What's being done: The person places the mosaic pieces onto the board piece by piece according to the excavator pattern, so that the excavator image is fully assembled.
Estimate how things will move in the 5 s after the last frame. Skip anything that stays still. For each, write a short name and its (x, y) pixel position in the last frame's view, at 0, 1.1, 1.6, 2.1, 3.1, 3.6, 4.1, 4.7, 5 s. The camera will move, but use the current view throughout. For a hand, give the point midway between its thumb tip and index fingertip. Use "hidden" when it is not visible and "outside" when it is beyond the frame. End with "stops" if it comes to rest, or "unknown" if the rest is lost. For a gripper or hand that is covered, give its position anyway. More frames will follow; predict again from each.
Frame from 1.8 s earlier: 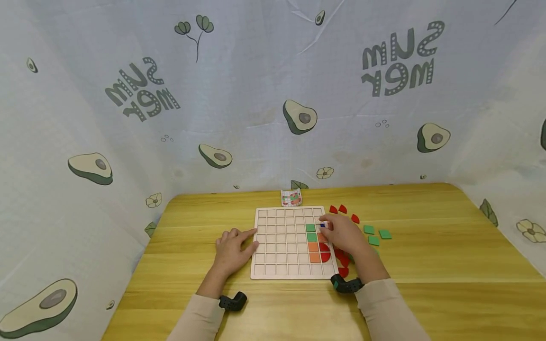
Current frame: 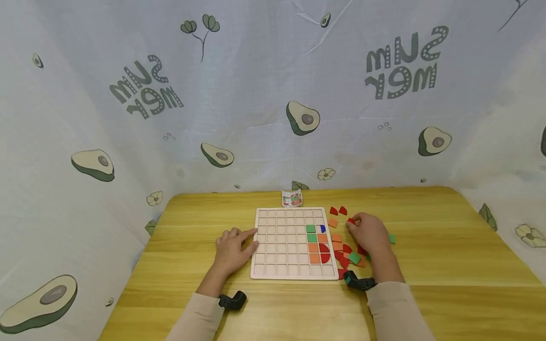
red quarter-circle tile: (352, 221) (308, 221) stops
orange square tile: (336, 238) (336, 238) (336, 238) (336, 238) (335, 232) (315, 225) (301, 222) stops
right hand: (360, 225) (323, 223) (334, 217) (352, 237) (349, 238) (328, 229) (313, 224) stops

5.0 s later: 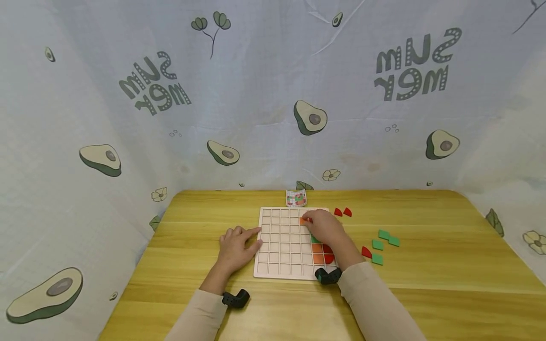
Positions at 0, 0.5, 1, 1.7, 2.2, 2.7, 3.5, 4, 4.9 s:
red quarter-circle tile: (347, 212) (347, 212) (347, 212) (351, 225) (340, 224) (315, 223) (305, 230) stops
right hand: (314, 223) (336, 214) (359, 212) (361, 229) (355, 226) (327, 226) (321, 229) (359, 223) (397, 237)

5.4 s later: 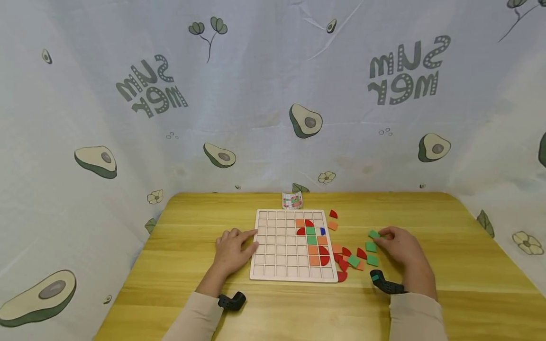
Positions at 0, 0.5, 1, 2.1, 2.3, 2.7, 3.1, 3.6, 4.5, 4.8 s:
green square tile: (374, 234) (349, 224) (311, 236) (302, 240) stops
orange square tile: (333, 226) (333, 226) (333, 226) (333, 226) (333, 226) (333, 226) (332, 225) (333, 227) (308, 242) (305, 248)
right hand: (390, 237) (363, 229) (323, 240) (313, 244) (313, 243) (341, 230) (347, 230) (347, 231) (321, 245) (318, 251)

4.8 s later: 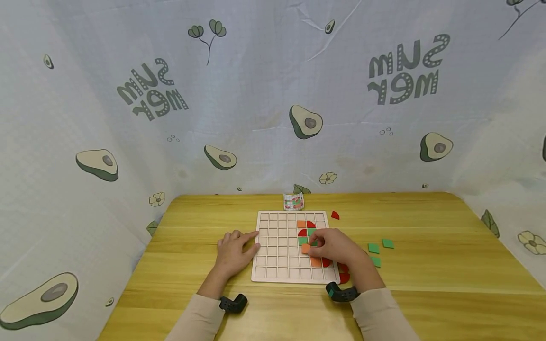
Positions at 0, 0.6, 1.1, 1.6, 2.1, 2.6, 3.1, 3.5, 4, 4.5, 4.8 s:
orange square tile: (339, 249) (339, 249) (339, 249) (339, 249) (339, 245) (338, 243) (324, 247) (307, 260) stops
right hand: (319, 252) (318, 254) (342, 241) (352, 252) (350, 250) (351, 248) (334, 253) (320, 266) stops

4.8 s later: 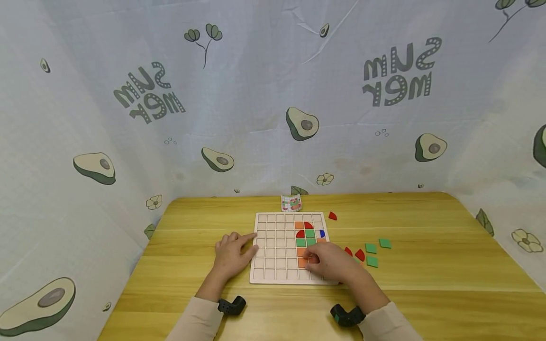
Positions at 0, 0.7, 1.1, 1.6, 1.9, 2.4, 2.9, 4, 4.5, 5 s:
red quarter-circle tile: (347, 253) (347, 253) (347, 253) (345, 246) (345, 244) (342, 246) (325, 243) (290, 227) stops
right hand: (316, 267) (358, 246) (359, 256) (355, 252) (358, 251) (356, 250) (338, 247) (301, 227) stops

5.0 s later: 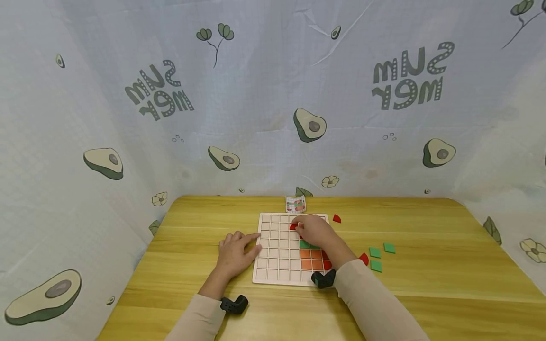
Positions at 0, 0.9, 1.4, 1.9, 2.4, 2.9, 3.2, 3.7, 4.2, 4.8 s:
green square tile: (375, 252) (375, 252) (375, 252) (375, 252) (375, 252) (375, 252) (374, 251) (371, 245) (357, 244) (320, 241)
right hand: (304, 229) (351, 236) (394, 248) (391, 253) (387, 256) (387, 255) (387, 254) (384, 249) (371, 251) (333, 247)

